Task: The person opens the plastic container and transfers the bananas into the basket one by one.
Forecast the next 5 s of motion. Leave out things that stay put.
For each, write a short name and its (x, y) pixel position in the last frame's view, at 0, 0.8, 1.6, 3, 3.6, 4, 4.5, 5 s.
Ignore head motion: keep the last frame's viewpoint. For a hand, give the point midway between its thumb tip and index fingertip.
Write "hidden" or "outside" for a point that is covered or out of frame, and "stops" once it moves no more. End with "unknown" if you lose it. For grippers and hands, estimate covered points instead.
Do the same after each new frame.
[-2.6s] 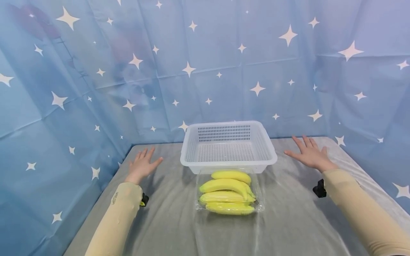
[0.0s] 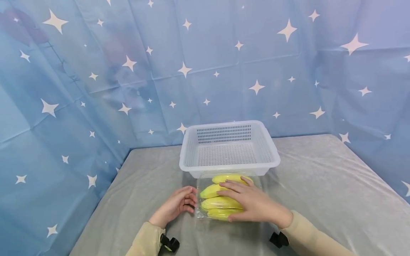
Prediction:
left hand: (200, 191) (201, 194) (202, 195) (204, 199) stops

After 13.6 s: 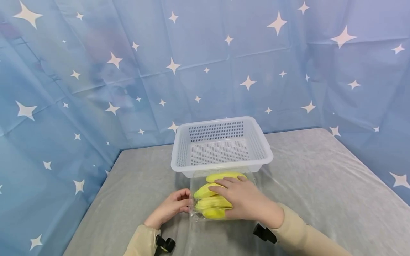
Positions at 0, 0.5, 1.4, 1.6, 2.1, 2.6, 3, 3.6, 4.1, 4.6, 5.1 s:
clear plastic clamshell container: (225, 197) (224, 198) (224, 198) (223, 199) (223, 199) (224, 199) (224, 199) (224, 202) (225, 203) stops
left hand: (197, 202) (198, 202) (198, 202) (197, 202) (196, 203) (196, 203) (198, 204) (195, 208) stops
right hand: (222, 201) (228, 198) (227, 197) (227, 196) (232, 188) (235, 189) (235, 188) (236, 182) (237, 177) (239, 173) (240, 171)

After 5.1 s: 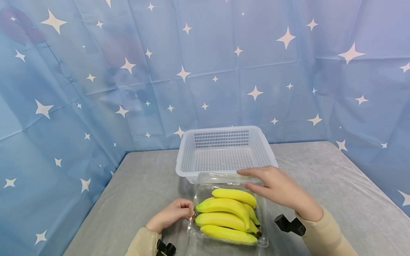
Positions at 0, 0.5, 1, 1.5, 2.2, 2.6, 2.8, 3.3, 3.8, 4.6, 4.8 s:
clear plastic clamshell container: (228, 213) (229, 215) (229, 217) (229, 221) (229, 223) (229, 224) (229, 225) (230, 224) (231, 224) stops
left hand: (196, 216) (196, 218) (194, 218) (193, 218) (194, 216) (195, 214) (195, 213) (196, 208) (190, 206) (189, 223) (190, 221)
right hand: (245, 178) (245, 173) (247, 169) (253, 166) (263, 167) (271, 170) (273, 171) (276, 175) (280, 178) (285, 182) (287, 186)

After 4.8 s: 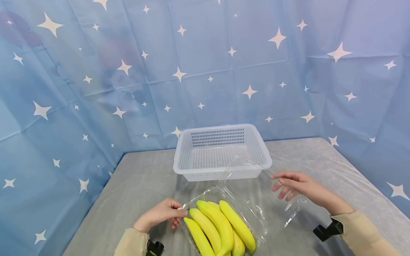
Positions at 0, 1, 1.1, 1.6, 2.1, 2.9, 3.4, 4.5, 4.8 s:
clear plastic clamshell container: (229, 220) (225, 220) (225, 220) (226, 217) (224, 215) stops
left hand: (188, 217) (185, 196) (185, 195) (188, 191) (188, 187) (189, 184) (188, 184) (184, 197) (184, 197)
right hand: (281, 180) (287, 210) (287, 211) (287, 218) (282, 217) (282, 218) (281, 217) (233, 203) (216, 206)

